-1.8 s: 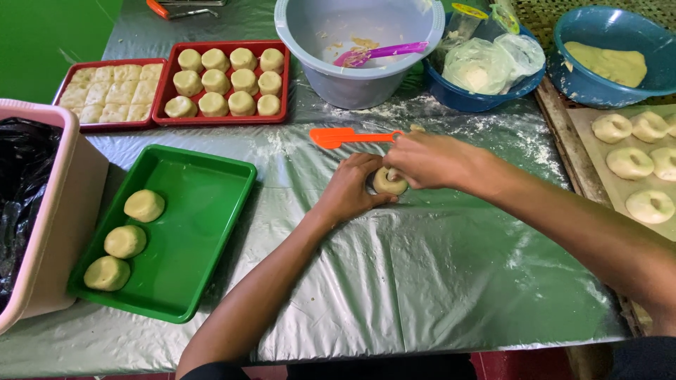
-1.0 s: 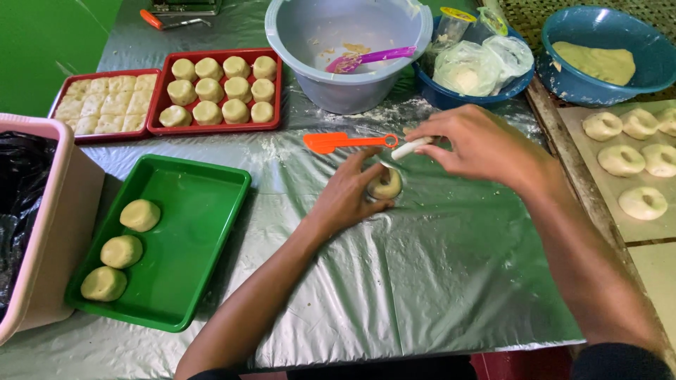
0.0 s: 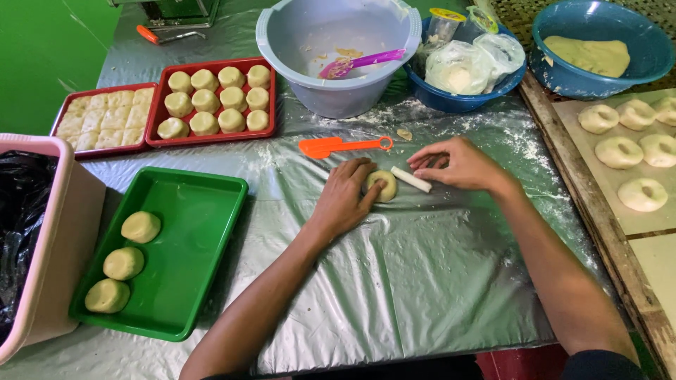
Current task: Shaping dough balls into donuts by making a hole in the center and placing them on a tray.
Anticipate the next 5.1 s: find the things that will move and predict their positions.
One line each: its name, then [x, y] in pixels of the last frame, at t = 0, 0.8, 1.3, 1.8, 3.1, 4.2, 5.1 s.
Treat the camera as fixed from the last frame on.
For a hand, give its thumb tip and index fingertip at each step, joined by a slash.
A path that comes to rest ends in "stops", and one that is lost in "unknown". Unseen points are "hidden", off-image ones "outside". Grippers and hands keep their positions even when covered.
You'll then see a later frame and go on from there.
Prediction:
round piece of donut dough: [381, 186] [380, 190] [376, 181] [383, 178] [380, 179] [664, 180] outside
left hand: [383, 184]/[377, 170] [382, 196]/[382, 169] [375, 178]/[367, 154] [364, 177]/[372, 149] [361, 183]/[364, 157] [619, 198]/[626, 179] [626, 239]/[624, 219]
right hand: [419, 178]/[411, 162] [396, 190]/[390, 177] [384, 210]/[373, 159] [387, 199]/[379, 157] [396, 185]/[384, 158] outside/[659, 161] outside

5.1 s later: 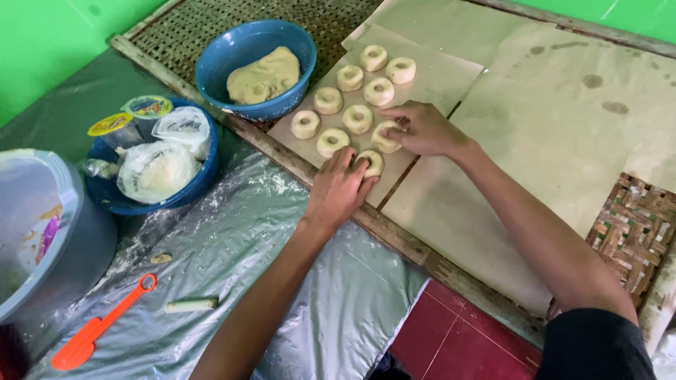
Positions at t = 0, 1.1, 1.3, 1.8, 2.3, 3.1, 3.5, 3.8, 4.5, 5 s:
small white stick: [191, 306] [191, 306] [191, 306] [191, 306] [191, 306] [191, 306] [177, 310] [166, 313] [134, 321] [100, 365]
round piece of donut dough: outside outside outside outside outside outside [169, 321] [179, 310] [178, 312] [184, 311]
left hand: [376, 179]/[364, 165] [209, 327]/[204, 324] [182, 373]/[178, 378] [179, 356]/[193, 338] [183, 365]/[190, 356] outside [140, 375]/[106, 359] [176, 351]/[140, 330] [171, 357]/[141, 332] [182, 354]/[148, 329]
right hand: [387, 134]/[381, 113] [215, 290]/[215, 289] outside outside outside outside [137, 342]/[123, 315] [142, 311]/[143, 305] [129, 313]/[100, 295] [108, 356]/[78, 349]

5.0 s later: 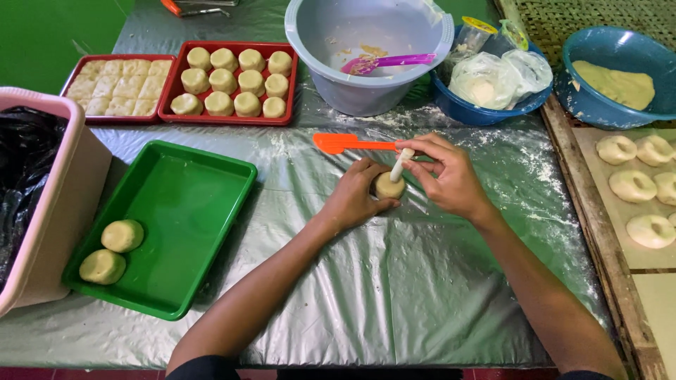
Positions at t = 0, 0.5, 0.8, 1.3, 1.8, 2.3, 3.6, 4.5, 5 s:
small white stick: [400, 165] [396, 171] [394, 173] [393, 175] [396, 176] [397, 178] [396, 176] [394, 177] [389, 175]
right hand: [403, 164]/[397, 144] [402, 171]/[390, 151] [395, 174]/[388, 158] [396, 175]/[388, 159] [399, 177]/[392, 160] [399, 179]/[389, 162] [395, 180]/[392, 168] [390, 179]/[388, 168] [384, 183]/[386, 169]

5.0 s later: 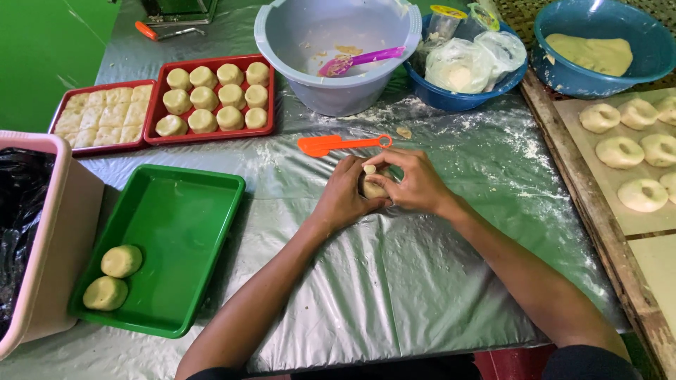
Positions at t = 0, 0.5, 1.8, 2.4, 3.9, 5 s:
small white stick: [370, 171] [377, 172] [398, 162] [395, 181] [406, 207] [406, 207]
round piece of donut dough: [375, 187] [376, 184] [382, 204] [338, 148] [384, 152] outside
left hand: [386, 206]/[375, 165] [388, 207]/[375, 163] [378, 221]/[391, 189] [335, 151]/[328, 122] [369, 162]/[368, 144] [656, 241]/[672, 209]
right hand: [365, 179]/[366, 166] [376, 174]/[374, 160] [398, 142]/[396, 137] [384, 168]/[383, 158] [400, 150]/[392, 149] outside

